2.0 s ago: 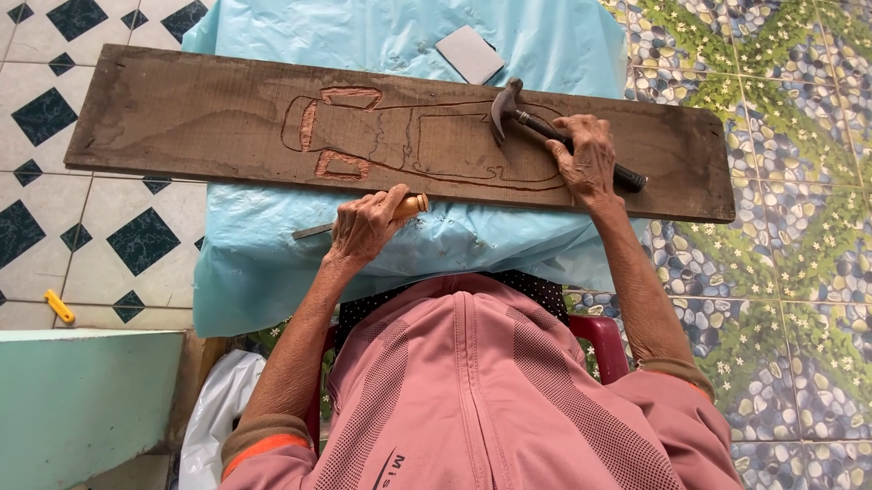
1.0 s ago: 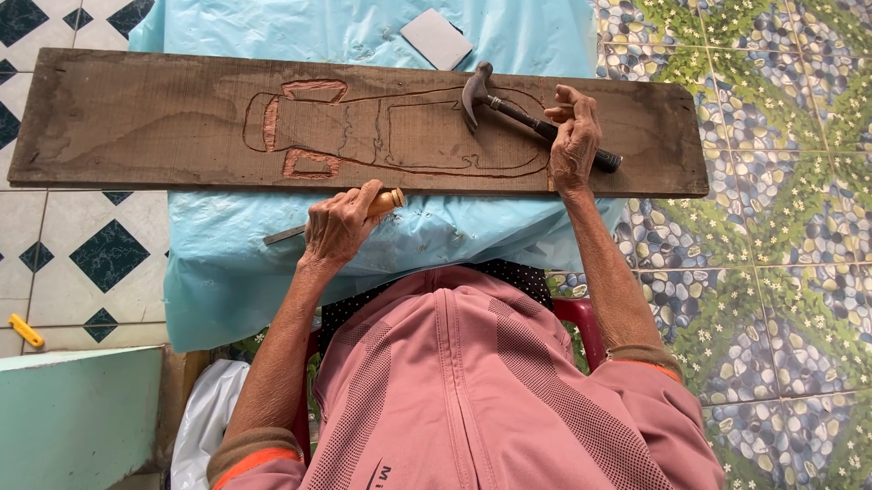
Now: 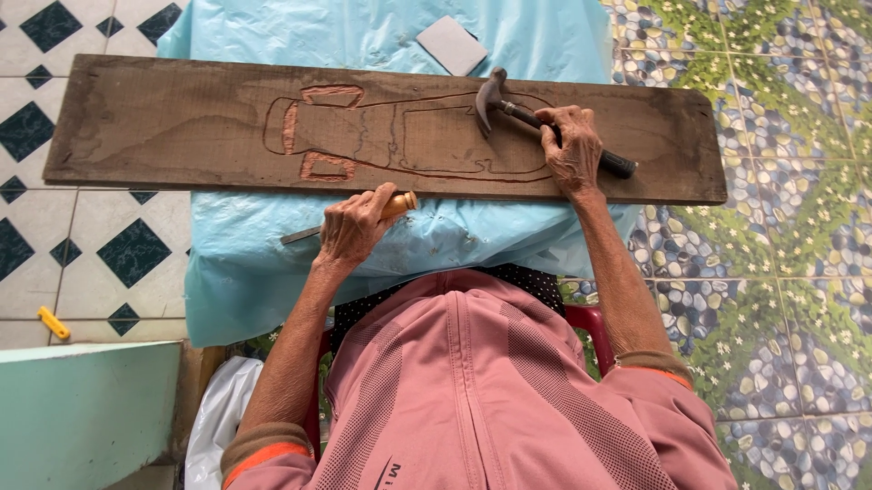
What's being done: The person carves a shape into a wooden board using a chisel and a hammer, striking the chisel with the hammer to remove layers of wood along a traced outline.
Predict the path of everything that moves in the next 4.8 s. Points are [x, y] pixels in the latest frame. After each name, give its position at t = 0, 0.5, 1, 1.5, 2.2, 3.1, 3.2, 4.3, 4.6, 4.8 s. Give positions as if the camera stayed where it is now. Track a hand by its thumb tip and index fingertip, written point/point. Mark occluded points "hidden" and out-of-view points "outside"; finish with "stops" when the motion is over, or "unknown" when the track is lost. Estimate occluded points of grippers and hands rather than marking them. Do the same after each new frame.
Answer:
right hand: [545, 128]/[539, 117] [538, 133]/[539, 120] [538, 133]/[539, 121] [538, 133]/[538, 122] [538, 134]/[538, 121] [539, 135]/[539, 122] [539, 135]/[539, 122] [539, 135]/[539, 122] [536, 132]/[539, 121] [540, 96]/[543, 97]

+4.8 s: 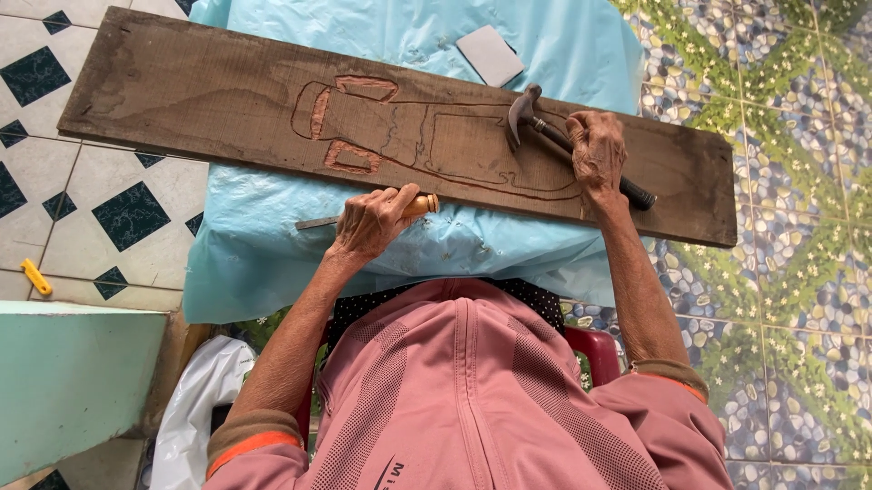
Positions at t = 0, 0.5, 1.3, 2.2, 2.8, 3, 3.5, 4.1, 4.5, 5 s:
chisel with wooden handle: [371, 214] [369, 216] [368, 215] [354, 100] [419, 48] [425, 43] [427, 40] [424, 39] [426, 32] [439, 41]
left hand: [421, 210]/[413, 194] [420, 211]/[411, 196] [419, 201]/[404, 201] [380, 87]/[383, 81] [432, 12]/[439, 40] [447, 5]/[456, 16] [457, 6]/[434, 39] [451, 5]/[426, 42] [453, 2]/[435, 37] [468, 15]/[455, 6]
right hand: [569, 116]/[571, 118] [550, 108]/[560, 102] [550, 129]/[554, 116] [545, 156]/[550, 134] [546, 157]/[549, 134] [546, 154]/[548, 132] [544, 147]/[545, 126] stops

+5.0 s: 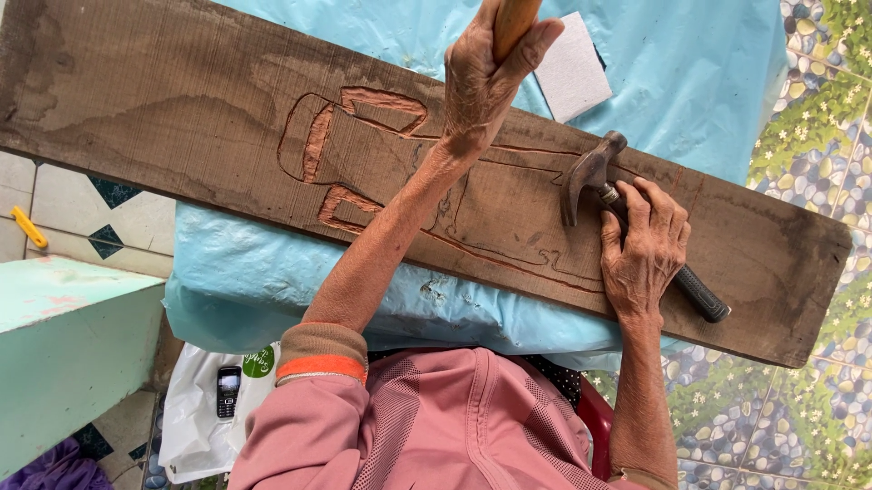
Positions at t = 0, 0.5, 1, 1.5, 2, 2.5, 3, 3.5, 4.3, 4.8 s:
chisel with wooden handle: [501, 57] [505, 60] [500, 63] [503, 72] [502, 82] [501, 83] [502, 84] [503, 85] [478, 67] [486, 74]
left hand: [553, 31]/outside [556, 31]/[521, 39] [553, 33]/[520, 45] [552, 51]/[518, 63] [548, 64]/[524, 68] [546, 63]/[524, 68] [546, 63]/[525, 68] [548, 65]/[525, 72] [525, 41]/[511, 55] [534, 49]/[531, 37]

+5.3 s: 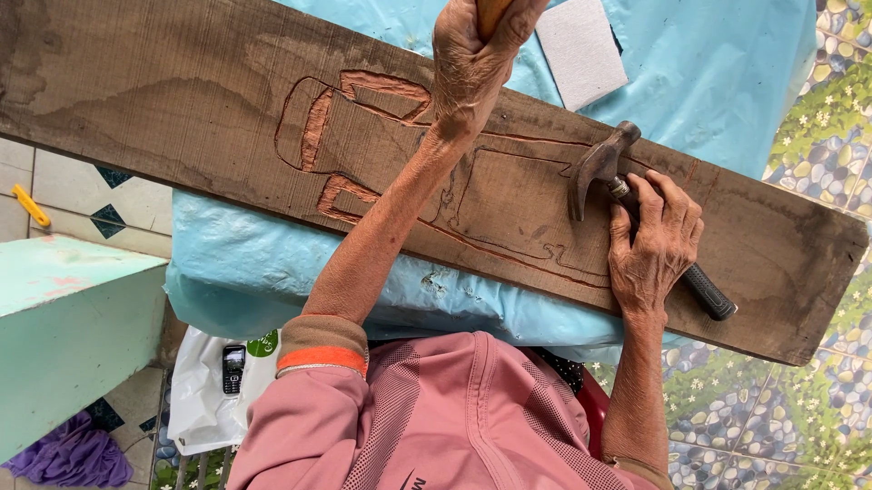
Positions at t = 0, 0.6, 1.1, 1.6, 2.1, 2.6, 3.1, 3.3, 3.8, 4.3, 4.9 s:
left hand: [536, 4]/[513, 33] [527, 5]/[480, 48] [522, 4]/[474, 49] outside/[479, 47] [521, 0]/[483, 48] outside/[483, 46] [528, 3]/[485, 45] [530, 1]/[485, 43] [539, 3]/[490, 44] [544, 11]/[503, 41] [548, 15]/[527, 31]

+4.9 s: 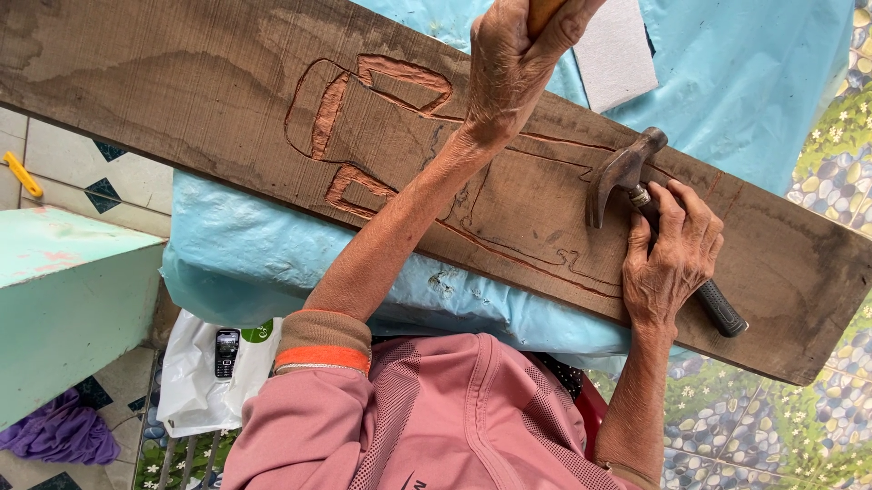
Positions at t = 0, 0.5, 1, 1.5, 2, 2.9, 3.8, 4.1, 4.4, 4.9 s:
left hand: [586, 10]/[560, 25] [592, 10]/[544, 34] [590, 9]/[541, 39] [594, 12]/[563, 22] [601, 14]/[566, 26] [604, 16]/[575, 20] [603, 14]/[564, 28] [604, 16]/[572, 19] stops

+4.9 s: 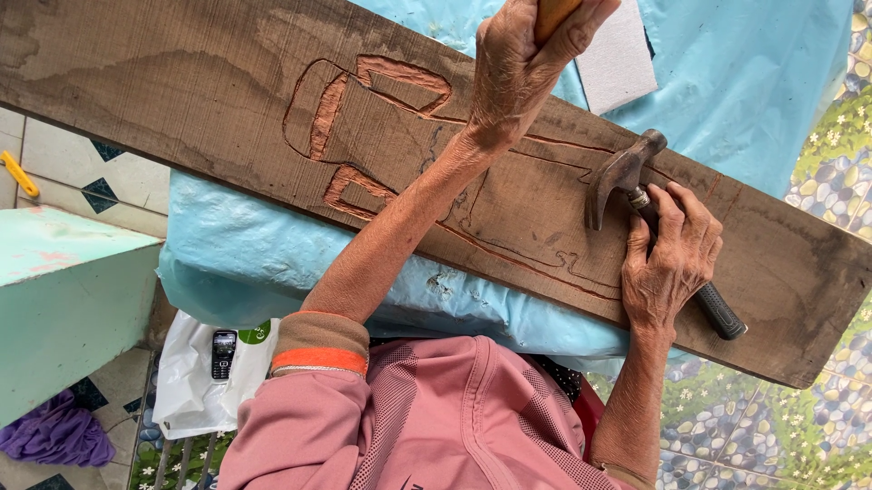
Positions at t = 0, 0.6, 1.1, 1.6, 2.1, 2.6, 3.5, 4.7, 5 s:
claw hammer with black grip: [661, 234] [661, 234] [661, 234] [661, 234] [661, 234] [661, 234] [658, 234] [624, 198] [625, 199]
left hand: [603, 14]/[571, 23] [605, 14]/[576, 18] [603, 14]/[567, 26] [603, 14]/[569, 24] [603, 13]/[570, 24] [600, 15]/[562, 30] [602, 26]/[573, 33] [598, 11]/outside [589, 6]/[573, 2]
right hand: [642, 211]/[653, 187] [643, 210]/[653, 188] [643, 211]/[653, 188] [642, 210]/[654, 188] [573, 186]/[579, 139] [531, 157]/[532, 117] [656, 249]/[675, 234] [620, 194]/[621, 184] [620, 196]/[621, 177]

